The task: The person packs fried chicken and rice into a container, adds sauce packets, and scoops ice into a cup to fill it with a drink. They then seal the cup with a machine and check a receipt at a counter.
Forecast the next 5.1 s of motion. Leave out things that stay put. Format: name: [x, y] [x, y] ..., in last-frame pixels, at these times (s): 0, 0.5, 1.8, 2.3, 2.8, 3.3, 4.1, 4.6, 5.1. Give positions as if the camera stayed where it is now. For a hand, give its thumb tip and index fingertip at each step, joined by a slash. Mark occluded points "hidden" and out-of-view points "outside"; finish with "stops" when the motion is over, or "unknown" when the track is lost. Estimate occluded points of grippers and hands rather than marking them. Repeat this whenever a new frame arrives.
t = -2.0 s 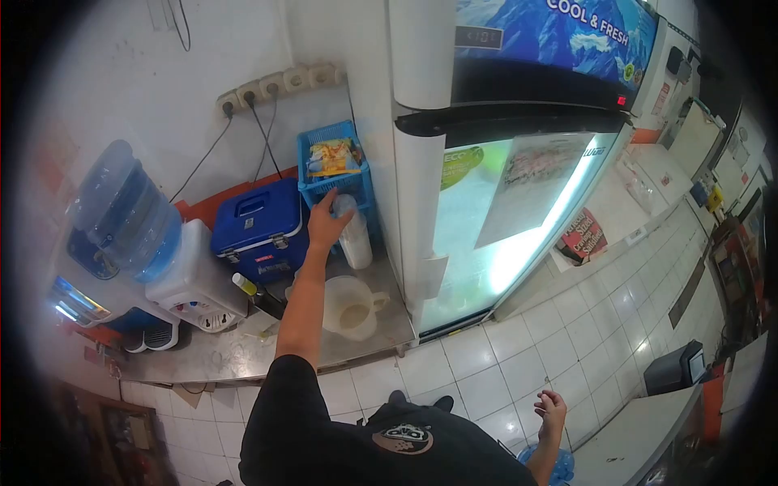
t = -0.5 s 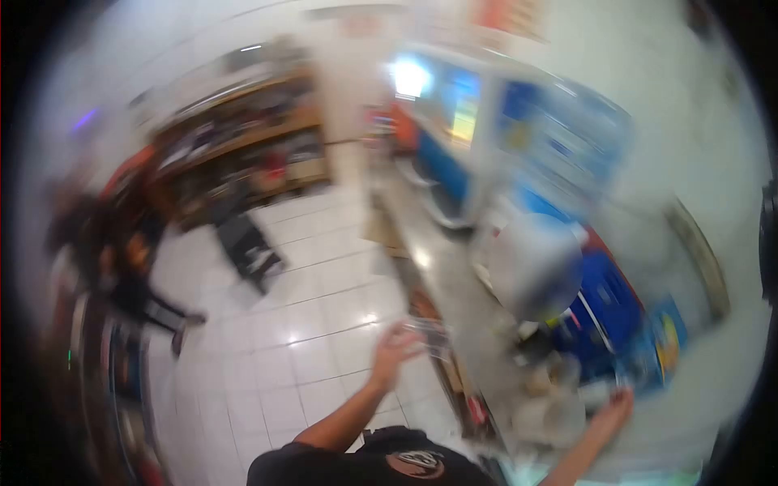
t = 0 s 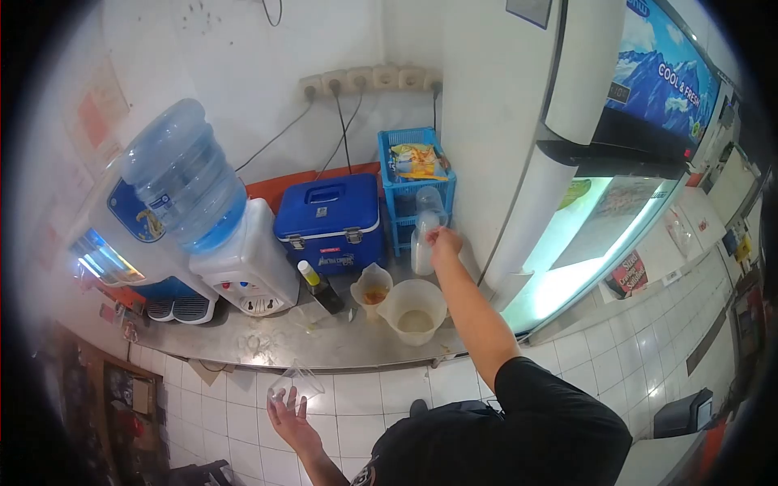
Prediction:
clear plastic cup: [295, 388] [427, 350] [679, 269] [707, 268] [707, 251] [707, 227] [705, 230] [701, 240] [702, 245]
sleeve of stacked plastic cups: [424, 241] [463, 241] hidden hidden hidden hidden hidden hidden hidden
sealed drink cup with printed film: hidden hidden [705, 229] [705, 229] [705, 229] [704, 228] [696, 232] [689, 245] [689, 247]
left hand: [277, 403]/[272, 391] [401, 363]/[398, 333] [682, 277]/[678, 260] [709, 275]/[705, 261] [709, 258]/[705, 245] [711, 232]/[705, 224] [710, 233]/[702, 228] [705, 242]/[697, 238] [707, 245]/[698, 245]
right hand: [441, 225]/[438, 226] [475, 299]/[458, 288] [651, 448]/[648, 451] [684, 384]/[684, 385] [710, 283]/[709, 284] [708, 226]/[704, 228] [700, 230]/[695, 228] [695, 239]/[688, 239] [699, 224]/[701, 222]

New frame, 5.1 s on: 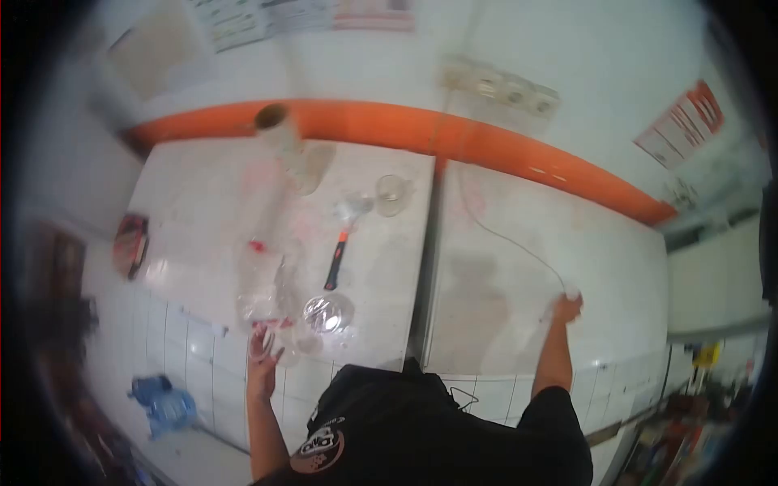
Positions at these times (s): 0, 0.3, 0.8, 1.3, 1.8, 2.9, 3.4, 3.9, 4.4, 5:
clear plastic cup: [275, 344] [256, 356] [265, 372] [251, 377] [250, 350] [320, 355] [439, 373] [445, 360] [498, 390] [721, 237]
white charging cable: [517, 244] [503, 233] [478, 242] [400, 231] [411, 240] stops
white chest freezer lid: [553, 267] [553, 267] [553, 267] [553, 267] [553, 267] [553, 267] [556, 284] [568, 286] [592, 285] [643, 215]
left hand: [277, 359]/[260, 329] [259, 358]/[244, 341] [264, 373]/[250, 359] [243, 379]/[233, 367] [252, 360]/[239, 331] [331, 374]/[309, 327] [445, 390]/[429, 362] [447, 370]/[430, 356] [515, 405]/[482, 366] [718, 251]/[731, 224]
right hand: [564, 294]/[580, 292] [548, 301]/[552, 299] [433, 300]/[434, 303] [295, 248]/[299, 246] [444, 308]/[438, 313] [449, 329]/[447, 325] [583, 350]/[571, 349] [577, 352]/[566, 351] [639, 349]/[634, 342] [704, 269]/[701, 257]

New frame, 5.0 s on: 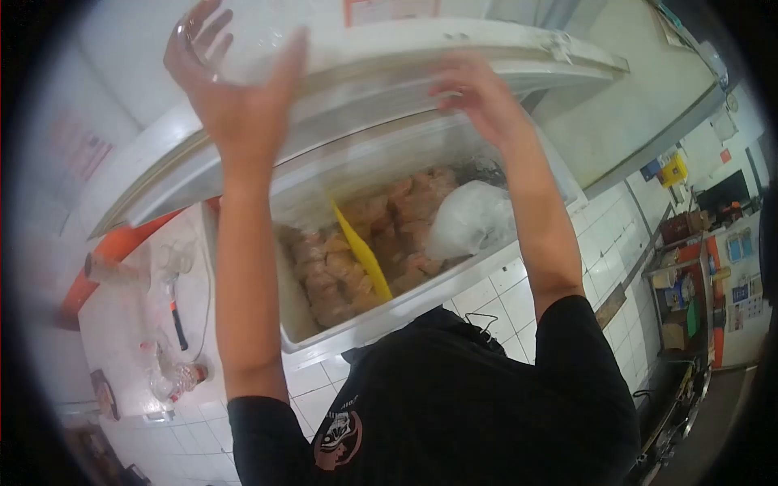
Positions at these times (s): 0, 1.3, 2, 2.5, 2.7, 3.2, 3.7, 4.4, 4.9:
clear plastic cup: [209, 43] [281, 29] [482, 238] [485, 244] [476, 247] [461, 224] stops
white chest freezer lid: [365, 91] [383, 72] [368, 75] stops
metal ice scoop: hidden hidden [491, 205] [504, 164] [476, 214] [503, 198] [489, 197] [472, 196] [475, 171]
left hand: [306, 30]/[216, 2] [305, 20]/[291, 11] [487, 254]/[484, 237] [487, 257]/[489, 236] [478, 258]/[474, 239] [461, 229]/[457, 214] [465, 240]/[465, 221] [461, 229]/[460, 211] [463, 231]/[458, 210]
right hand: [453, 70]/[447, 59] [483, 236]/[486, 233] [503, 217]/[505, 213] [494, 170]/[490, 171] [488, 222]/[487, 219] [516, 203]/[514, 206] [499, 195]/[497, 197] [481, 196]/[476, 196] [487, 169]/[485, 171]

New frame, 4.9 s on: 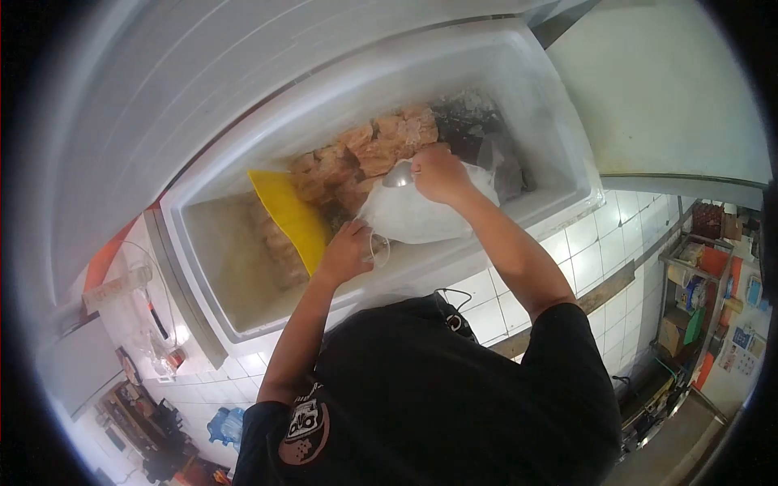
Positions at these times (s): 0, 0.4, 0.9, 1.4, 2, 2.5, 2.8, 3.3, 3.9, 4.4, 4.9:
clear plastic cup: [376, 250] [377, 257] [378, 261] [381, 269] [380, 271] [379, 269] [377, 267] [374, 265] [376, 266] [378, 272] [382, 273]
metal ice scoop: [399, 175] [403, 195] [407, 219] [413, 221] [407, 221] [413, 230] [416, 198] [399, 237] [409, 221] [398, 241] [405, 242]
left hand: [371, 263]/[371, 231] [376, 276]/[374, 242] [375, 279]/[375, 244] [380, 288]/[381, 253] [380, 288]/[381, 253] [378, 288]/[379, 253] [377, 284]/[374, 250] [370, 281]/[368, 249] [373, 283]/[372, 250] [377, 289]/[376, 255] [380, 289]/[381, 255]
right hand: [420, 172]/[418, 172] [423, 193]/[420, 193] [425, 213]/[424, 213] [424, 223]/[427, 221] [420, 226]/[416, 218] [433, 226]/[426, 223] [425, 218]/[426, 196] [417, 245]/[406, 226] [431, 233]/[418, 214] [420, 239]/[416, 230] [422, 241]/[423, 243]

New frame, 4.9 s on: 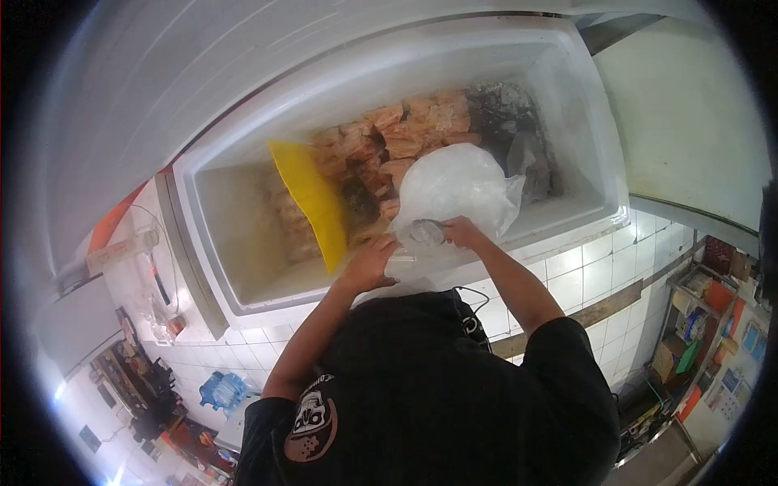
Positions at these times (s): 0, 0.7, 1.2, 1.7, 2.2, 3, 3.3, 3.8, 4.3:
clear plastic cup: [400, 264] [434, 250] [403, 246] [382, 252] [377, 253] [379, 256] [392, 251] [435, 224] [436, 213]
metal ice scoop: [425, 232] [446, 240] [464, 209] [462, 223] [451, 221] [446, 231] [456, 218] [458, 221] [461, 201]
left hand: [395, 280]/[400, 245] [427, 269]/[430, 231] [414, 261]/[400, 223] [403, 272]/[373, 232] [396, 272]/[367, 233] [396, 274]/[369, 236] [404, 272]/[382, 230] [447, 248]/[424, 203] [450, 232]/[429, 187]
right hand: [443, 233]/[443, 235] [468, 249]/[467, 242] [488, 215]/[479, 200] [478, 224]/[475, 221] [469, 226]/[460, 218] [464, 230]/[454, 219] [478, 222]/[466, 209] [487, 232]/[476, 204] [504, 229]/[490, 192]

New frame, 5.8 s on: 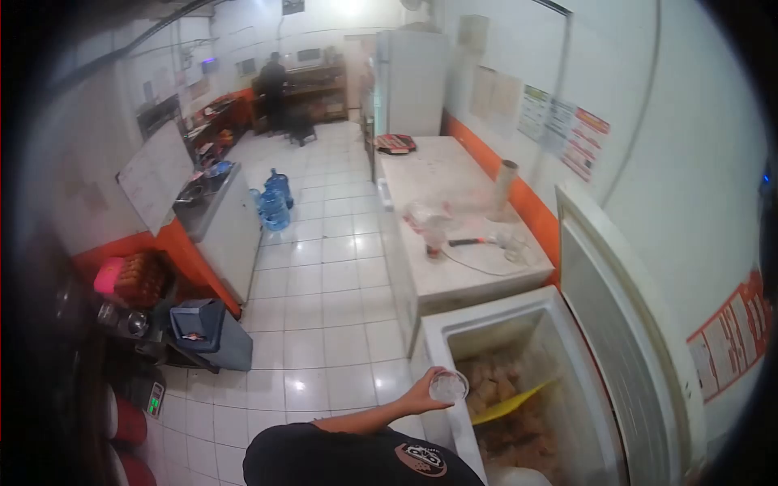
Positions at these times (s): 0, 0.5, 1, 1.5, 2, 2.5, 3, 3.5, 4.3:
clear plastic cup: [447, 388] [364, 319] [304, 260] [251, 214] [279, 161] [306, 130] [308, 116] [328, 91] [335, 85]

